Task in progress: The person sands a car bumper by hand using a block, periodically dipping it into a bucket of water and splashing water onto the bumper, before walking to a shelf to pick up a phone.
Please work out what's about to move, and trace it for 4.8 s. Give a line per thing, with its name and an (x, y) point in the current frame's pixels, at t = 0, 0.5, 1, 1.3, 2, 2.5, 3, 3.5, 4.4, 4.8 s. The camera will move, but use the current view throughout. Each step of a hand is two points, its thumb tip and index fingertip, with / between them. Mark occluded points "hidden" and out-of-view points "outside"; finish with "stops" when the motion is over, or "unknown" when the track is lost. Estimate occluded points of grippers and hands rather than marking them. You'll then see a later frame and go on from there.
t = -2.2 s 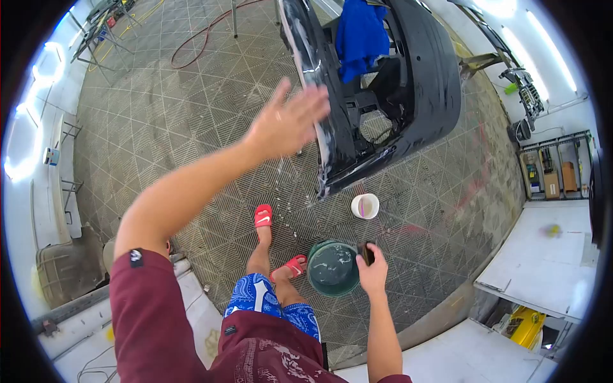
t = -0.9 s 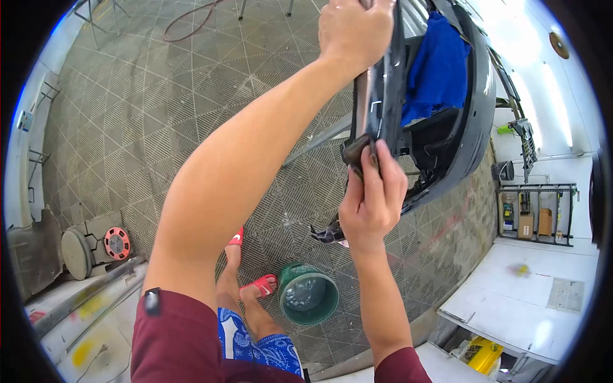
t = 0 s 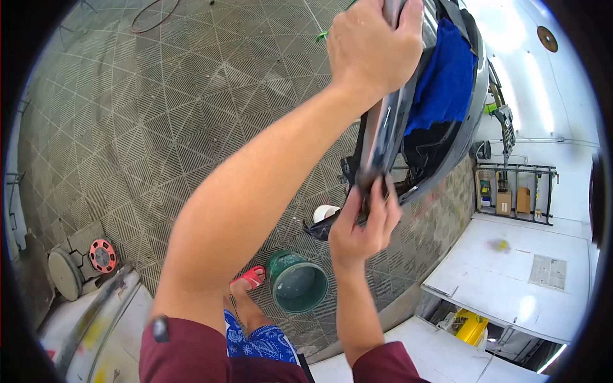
black sanding block with sandpaper: (368, 183) (375, 162) (355, 171) (365, 146) (360, 198) (373, 160) (372, 160) (361, 174) (329, 302) (312, 286)
left hand: outside/(396, 17) outside/(395, 15) outside/(392, 15) outside/(393, 16) outside/(394, 14) outside/(391, 20) outside/(391, 15) (415, 7)/(390, 21) (360, 192)/(352, 150) (367, 163)/(391, 127)
right hand: (353, 188)/(373, 176) (357, 175)/(378, 162) (359, 188)/(359, 170) (370, 167)/(367, 144) (352, 188)/(373, 178) (353, 167)/(375, 156) (358, 169)/(379, 149) (356, 186)/(372, 169) (323, 304)/(331, 295) (310, 286)/(316, 281)

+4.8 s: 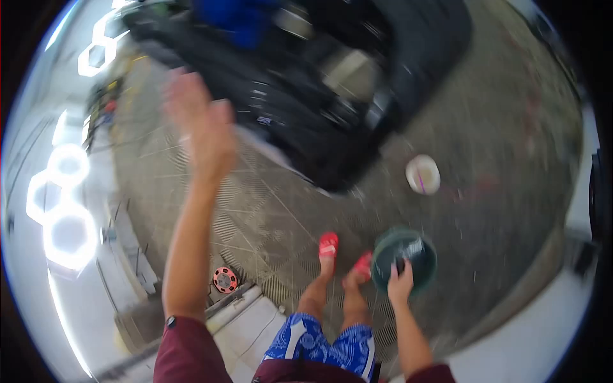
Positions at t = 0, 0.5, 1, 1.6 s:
black sanding block with sandpaper: (399, 264) (381, 272) (332, 291) (78, 32)
left hand: (220, 101)/(192, 70) (310, 235)/(312, 210) (314, 249)/(306, 212) (121, 9)/outside
right hand: (395, 264)/(405, 257) (396, 264)/(401, 255) (342, 295)/(330, 273) (79, 48)/(82, 34)

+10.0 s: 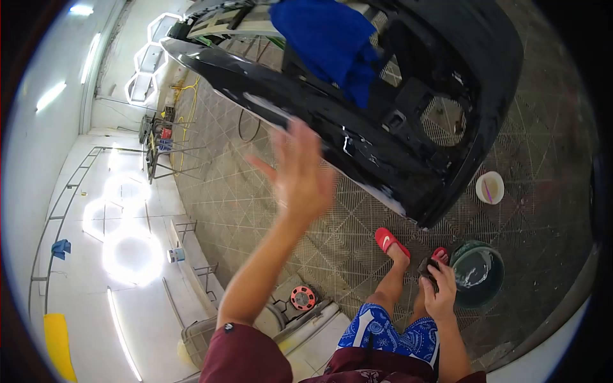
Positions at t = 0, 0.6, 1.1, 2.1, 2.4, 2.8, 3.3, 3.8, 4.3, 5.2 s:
black sanding block with sandpaper: (428, 271) (481, 289) (407, 222) (299, 160) (335, 178) (366, 193) (368, 200) (368, 202) (375, 214) (383, 216)
left hand: (327, 167)/(312, 128) (231, 121)/(217, 88) (277, 183)/(277, 143) (225, 107)/(232, 61) (231, 105)/(238, 61) stops
right hand: (425, 278)/(430, 266) (471, 289)/(485, 273) (390, 213)/(414, 202) (312, 166)/(333, 164) (341, 180)/(361, 178) (360, 189)/(380, 188) (363, 196)/(386, 198) (365, 195)/(383, 197) (374, 208)/(392, 210) (384, 217)/(401, 216)

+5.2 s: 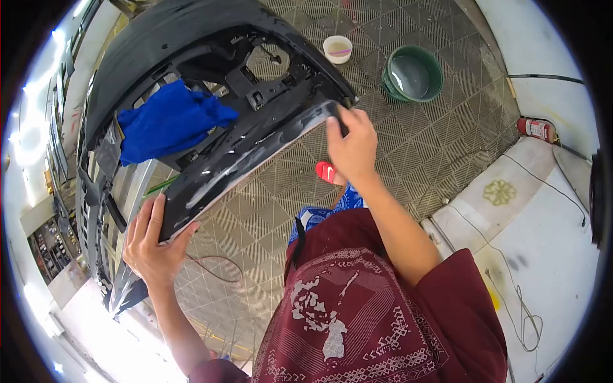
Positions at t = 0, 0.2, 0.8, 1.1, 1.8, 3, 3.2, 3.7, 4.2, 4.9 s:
black sanding block with sandpaper: (337, 117) (343, 111) (343, 101) (336, 112) (338, 115) (351, 107) (335, 120) (336, 115) (402, 114) (466, 78)
left hand: (193, 220)/(160, 191) (193, 221)/(160, 192) (192, 221)/(159, 191) (190, 220)/(159, 191) (190, 221)/(160, 192) (193, 222)/(159, 193) (192, 223)/(159, 195) (192, 222)/(160, 194) (255, 199)/(206, 173) (387, 129)/(368, 118)
right hand: (338, 115)/(340, 101) (333, 114)/(336, 101) (332, 104)/(337, 97) (331, 112)/(335, 104) (327, 118)/(331, 106) (342, 108)/(345, 95) (334, 117)/(336, 103) (326, 118)/(332, 103) (397, 114)/(403, 101) (462, 75)/(464, 70)

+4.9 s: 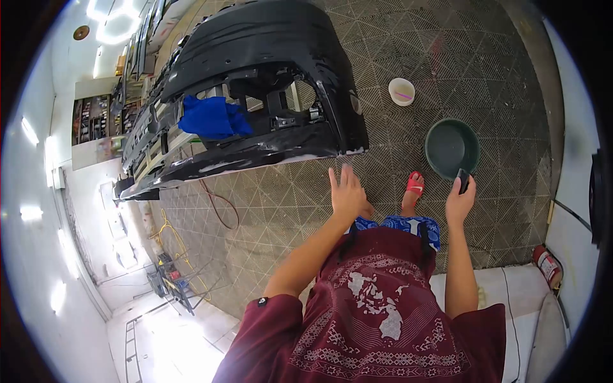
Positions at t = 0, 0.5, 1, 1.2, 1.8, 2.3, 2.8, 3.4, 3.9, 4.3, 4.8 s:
black sanding block with sandpaper: (463, 180) (441, 158) (412, 154) (394, 153) (293, 149) (371, 162) (341, 166) (333, 157) (326, 165) (330, 164) (322, 165)
left hand: (358, 185)/(349, 170) (362, 208)/(359, 210) (376, 206)/(371, 207) (373, 198)/(364, 191) (306, 154)/(296, 151) (330, 150)/(325, 147) (322, 152)/(335, 151) (328, 149)/(344, 150) stops
right hand: (458, 176)/(468, 172) (439, 155)/(444, 154) (445, 167)/(443, 160) (447, 154)/(442, 145) (305, 157)/(294, 147) (365, 163)/(370, 156) (336, 166)/(342, 157) (323, 161)/(332, 155) (325, 166)/(334, 159) (325, 167)/(336, 160) (316, 167)/(327, 159)

